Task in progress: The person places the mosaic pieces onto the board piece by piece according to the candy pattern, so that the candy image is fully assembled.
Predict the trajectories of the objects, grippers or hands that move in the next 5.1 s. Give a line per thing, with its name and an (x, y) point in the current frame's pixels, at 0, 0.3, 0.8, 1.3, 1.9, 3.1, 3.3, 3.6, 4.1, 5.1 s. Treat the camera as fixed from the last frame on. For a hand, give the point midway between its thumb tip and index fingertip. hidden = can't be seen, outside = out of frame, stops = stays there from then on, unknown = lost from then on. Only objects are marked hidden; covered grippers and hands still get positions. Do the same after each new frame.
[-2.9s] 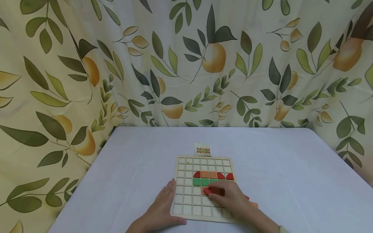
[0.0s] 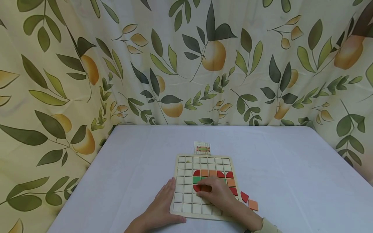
red quarter-circle tile: (245, 197) (245, 197) (245, 197) (244, 196) (244, 194) (244, 182) (244, 181) (245, 180) (243, 179) (242, 175)
right hand: (202, 189) (202, 189) (212, 189) (231, 190) (247, 193) (249, 182) (248, 179) (248, 179) (247, 178) (246, 175)

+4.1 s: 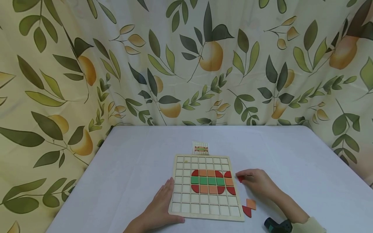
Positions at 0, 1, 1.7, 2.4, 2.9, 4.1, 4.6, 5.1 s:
red quarter-circle tile: (241, 179) (239, 175) (214, 170) (194, 169) (188, 170) (186, 172) stops
right hand: (245, 178) (244, 174) (219, 169) (200, 169) (193, 169) (190, 171) (189, 172) (194, 171)

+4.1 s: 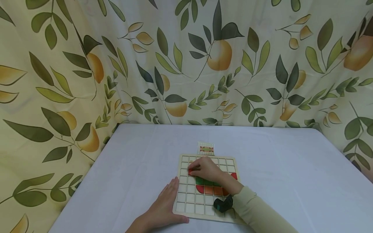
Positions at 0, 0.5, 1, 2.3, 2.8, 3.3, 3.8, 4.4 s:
orange square tile: (257, 207) (257, 207) (257, 207) (257, 207) (257, 207) (257, 206) (256, 206) (242, 193)
right hand: (195, 172) (195, 173) (199, 171) (245, 189) (256, 195) (263, 205) (263, 206) (249, 193)

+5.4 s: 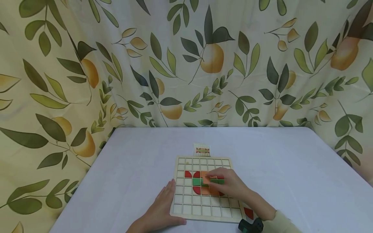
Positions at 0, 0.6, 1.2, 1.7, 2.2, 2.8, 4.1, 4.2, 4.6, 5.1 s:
orange square tile: (206, 181) (195, 180) (188, 180) stops
red quarter-circle tile: (249, 213) hidden hidden hidden hidden hidden (248, 211) (248, 211) (249, 211) (251, 200)
right hand: (213, 179) (201, 180) (195, 180) (194, 180) (194, 182) (207, 183) (252, 209) (252, 210) (253, 212) (256, 200)

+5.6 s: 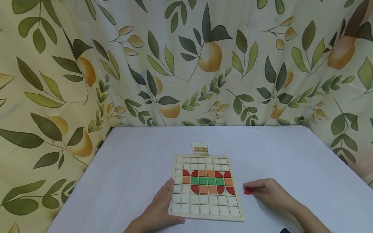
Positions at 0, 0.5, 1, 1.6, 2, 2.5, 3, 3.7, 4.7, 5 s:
red quarter-circle tile: (248, 191) (247, 189) (246, 189) (240, 186) (229, 184) (216, 184) (201, 187) (191, 188) (187, 189) (187, 188)
right hand: (253, 190) (251, 188) (250, 188) (244, 185) (233, 182) (220, 181) (205, 185) (195, 187) stops

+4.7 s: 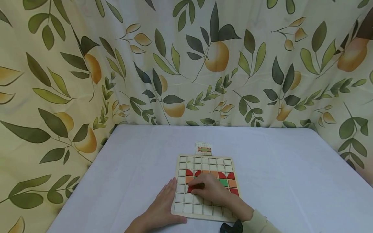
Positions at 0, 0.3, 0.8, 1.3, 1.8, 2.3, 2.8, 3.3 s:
right hand: (195, 188) (197, 187) (196, 188) (195, 188) (194, 187) (194, 187) (215, 186) (255, 194)

